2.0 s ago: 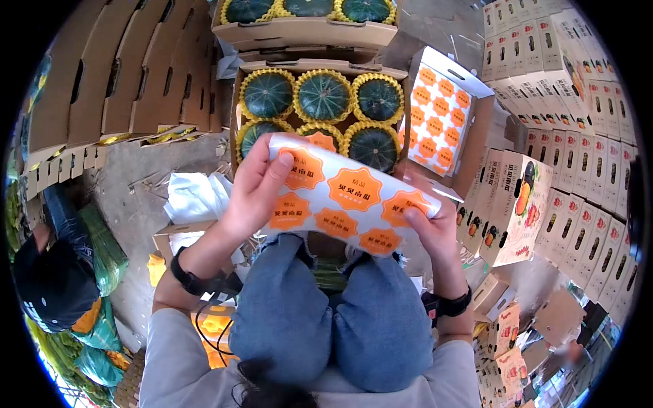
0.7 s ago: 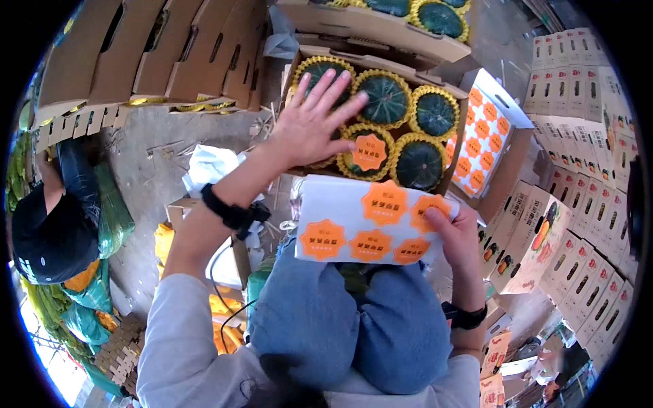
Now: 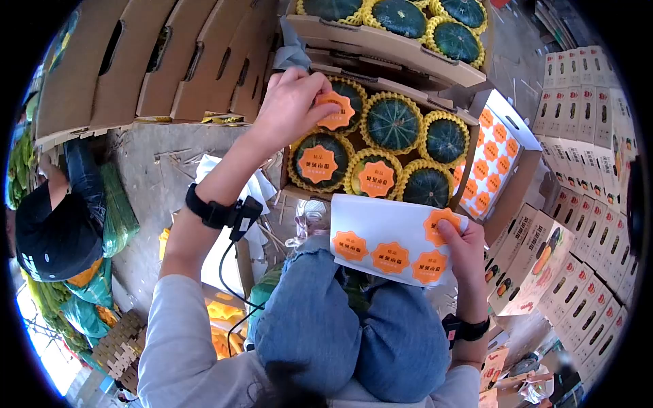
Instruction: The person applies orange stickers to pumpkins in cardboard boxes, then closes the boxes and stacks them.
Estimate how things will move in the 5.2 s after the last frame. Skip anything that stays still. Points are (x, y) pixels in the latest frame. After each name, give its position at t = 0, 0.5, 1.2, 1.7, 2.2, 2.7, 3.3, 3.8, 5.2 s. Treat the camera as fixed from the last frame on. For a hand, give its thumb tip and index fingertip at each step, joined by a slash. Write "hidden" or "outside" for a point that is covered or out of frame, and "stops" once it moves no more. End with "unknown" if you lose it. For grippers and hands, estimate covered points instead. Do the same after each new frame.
white sticker backing sheet: (394, 238) (380, 233) (385, 229) (394, 240) (418, 249) (424, 223) (428, 237) (430, 258) (465, 233)
orange sticker: (442, 226) (436, 230) (394, 124) stops
orange sticker: (350, 246) (340, 235) (349, 224) (352, 235) (418, 226) (434, 214) (418, 223) (430, 205) (431, 195)
orange sticker: (390, 257) (379, 252) (386, 240) (400, 253) (449, 252) (458, 231) (452, 242) (441, 258) (452, 143)
orange sticker: (430, 266) (420, 265) (424, 254) (444, 268) (484, 273) (479, 250) (485, 261) (470, 268) hidden
left hand: (332, 107)/(324, 92) (350, 135)/(352, 89) (398, 133)/(391, 110) (438, 133)/(455, 104) (429, 232)/(430, 228) (441, 216)/(437, 211) (417, 225)/(418, 200) (433, 203)/(430, 193) (451, 144)/(444, 115)
right hand: (438, 223)/(433, 219) (436, 230)/(430, 222) (444, 229)/(436, 223) (474, 246)/(465, 243) (498, 255)/(491, 242) (497, 254)/(487, 243) (479, 259)/(477, 249) (470, 265)/(463, 262) (509, 242)/(501, 225)

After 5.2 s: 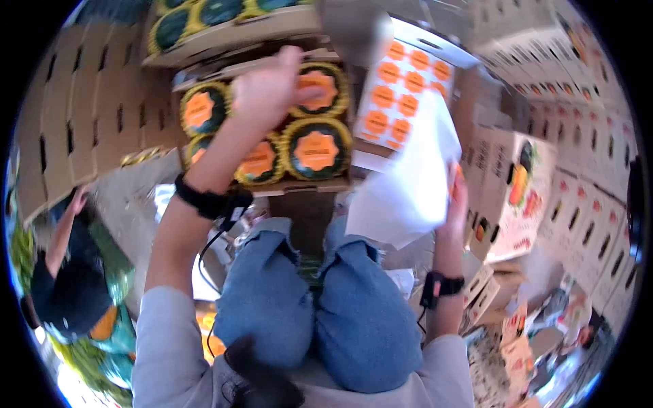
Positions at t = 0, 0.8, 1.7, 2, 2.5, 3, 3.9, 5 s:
white sticker backing sheet: (410, 178) (418, 92) stops
cardboard box of six pumpkins: (263, 122) (263, 122) (263, 122) (263, 122) (263, 122) (263, 122) hidden (231, 138)
printed pumpkin box lid: hidden (505, 292) (468, 306) (516, 361) hidden (40, 142) (240, 137) (217, 118)
left hand: (312, 90)/(288, 67) (187, 161)/(195, 137) (169, 199)/(173, 187) (189, 216)/(198, 205) (108, 341)/(184, 314) (112, 178)/(134, 144) (161, 197)/(176, 169) (129, 102)/(175, 90)
right hand: (454, 171)/(439, 155) (489, 291)/(495, 300) (436, 311)/(442, 305) (493, 405)/(504, 391) unknown

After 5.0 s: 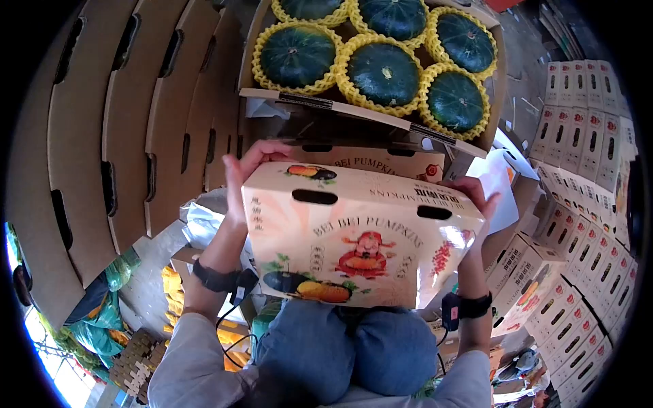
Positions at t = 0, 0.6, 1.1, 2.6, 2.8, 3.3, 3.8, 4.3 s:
cardboard box of six pumpkins: (359, 250) (358, 237) (362, 233) (518, 293) (520, 297) (524, 308) stops
printed pumpkin box lid: (359, 237) (358, 230) (362, 224) (527, 296) (527, 301) (531, 309) stops
left hand: (220, 152)/(285, 149) (287, 164)/(272, 128) (269, 273)/(256, 233) (331, 274)/(339, 249) (323, 276)/(327, 252) (316, 269)/(320, 251) (289, 272)/(289, 248) (243, 47)/(261, 39)
right hand: (499, 196)/(454, 185) (460, 181)/(460, 161) (438, 230)/(447, 209) (516, 342)/(517, 334) (517, 345)/(516, 337) (517, 351)/(520, 334) (499, 348)/(511, 356) (493, 138)/(486, 116)

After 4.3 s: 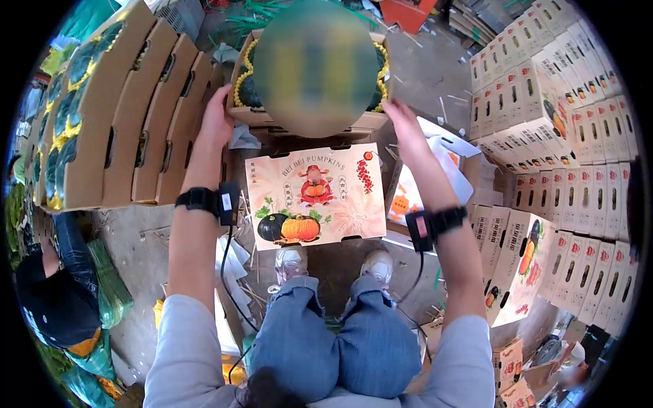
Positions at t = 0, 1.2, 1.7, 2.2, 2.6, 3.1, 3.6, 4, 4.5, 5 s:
white sticker backing sheet: (449, 171) (449, 171) (435, 176) (442, 175) (413, 228) (415, 231) (405, 257) (395, 265) (385, 252) (450, 250)
cardboard box of six pumpkins: (309, 84) (320, 194) stops
orange sticker: hidden hidden hidden hidden (418, 278) (427, 272) (398, 300) (396, 302) (382, 303) (318, 235)
left hand: (228, 86)/(238, 82) (247, 228)/(245, 208) (284, 250)/(295, 238) (300, 255)/(313, 243) (402, 285)/(427, 251) (385, 284)/(410, 271) (371, 312)/(398, 273) (362, 321)/(383, 294) (371, 302)/(372, 293) (315, 226)/(311, 220)
right hand: (383, 100)/(387, 97) (429, 213)/(430, 202) (432, 219)/(435, 206) (443, 215)/(443, 211) (436, 273)/(419, 249) (411, 277)/(416, 259) (406, 299)/(396, 286) (414, 299)/(407, 290) (392, 304)/(405, 300) (501, 276)/(497, 260)

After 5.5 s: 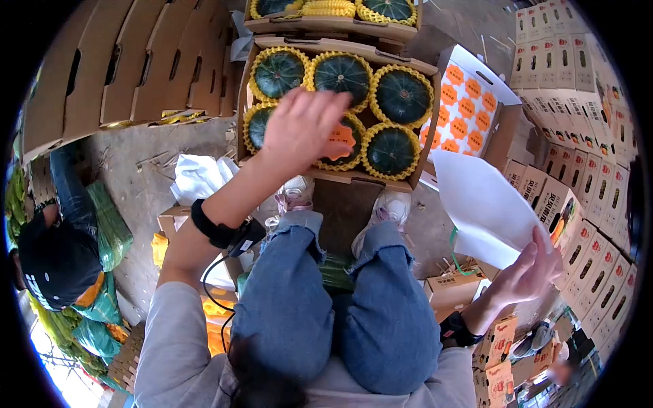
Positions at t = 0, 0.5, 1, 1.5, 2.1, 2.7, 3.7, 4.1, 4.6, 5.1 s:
white sticker backing sheet: (490, 209) (253, 201) (184, 254) (186, 186) stops
white sheet of orange stickers: (463, 110) (463, 110) (463, 110) (463, 110) (467, 121) (454, 156) (360, 199) (355, 201) (328, 219) (319, 203)
cardboard box of white backing papers: (194, 243) (194, 243) (194, 243) (199, 228) (202, 191) (175, 184) stops
orange sticker: hidden hidden hidden hidden hidden (427, 91) hidden hidden (305, 204) (272, 128)
orange sticker: hidden hidden hidden hidden hidden (486, 129) hidden hidden (346, 211) (353, 206)
orange sticker: hidden hidden hidden hidden hidden (535, 171) hidden hidden (395, 217) (402, 221)
orange sticker: hidden hidden hidden hidden hidden (394, 146) (324, 198) (317, 194) (298, 223) (306, 214)
left hand: (343, 142)/(342, 99) (282, 219)/(312, 162) (191, 271)/(189, 275) (228, 203)/(224, 193) (226, 190)/(222, 171) (382, 165)/(395, 143) (304, 189)/(308, 182) (300, 182)/(302, 186) (290, 207)/(295, 201) (253, 151)/(261, 140)
right hand: (535, 246)/(537, 230) (365, 268)/(334, 267) (424, 195)/(408, 187) (466, 166)/(472, 163) (479, 153)/(484, 159) (437, 252)/(441, 228) (441, 211)/(422, 203) (432, 206)/(417, 198) (400, 228)/(393, 217) (402, 232)/(393, 224)

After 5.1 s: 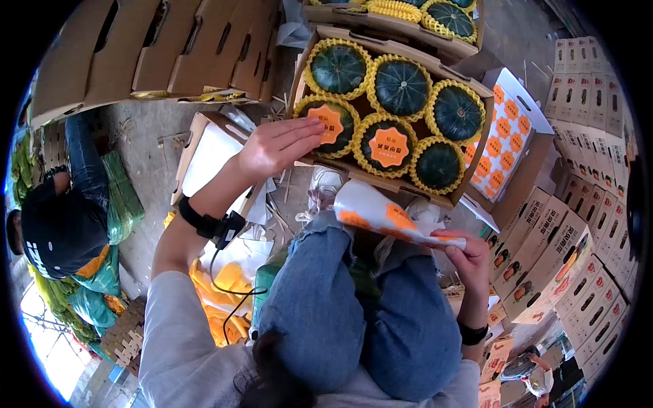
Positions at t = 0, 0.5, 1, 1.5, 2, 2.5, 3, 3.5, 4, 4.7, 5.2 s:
white sheet of orange stickers: (393, 217) (392, 216) (402, 225) (391, 212) (391, 209) (431, 219) (422, 210) (434, 233) (463, 227) (454, 250) (470, 249)
orange sticker: (400, 216) (394, 203) (393, 211) (340, 66) stops
orange sticker: (445, 238) (443, 235) (441, 232) (441, 237) (444, 222) (442, 210) (407, 80) stops
orange sticker: (352, 218) (345, 209) (346, 218) hidden hidden hidden hidden (376, 223) (427, 204) (447, 171) hidden
left hand: (305, 145)/(316, 135) (384, 133)/(394, 85) (391, 209)/(388, 208) (321, 86)/(335, 75) (390, 55)/(380, 5) (439, 204)/(437, 202) (396, 100)/(403, 93) (428, 116)/(436, 70) (417, 194)/(430, 185) (446, 173)/(455, 146) (485, 211)/(498, 190)
right hand: (444, 248)/(436, 239) (450, 228)/(441, 220) (439, 244)/(434, 233) (441, 250)/(436, 240) (444, 233)/(435, 222) (442, 228)/(446, 216) (442, 251)/(449, 251) (486, 247)/(479, 239) (483, 241)/(480, 234) (475, 261)/(473, 256) (487, 264)/(487, 260)

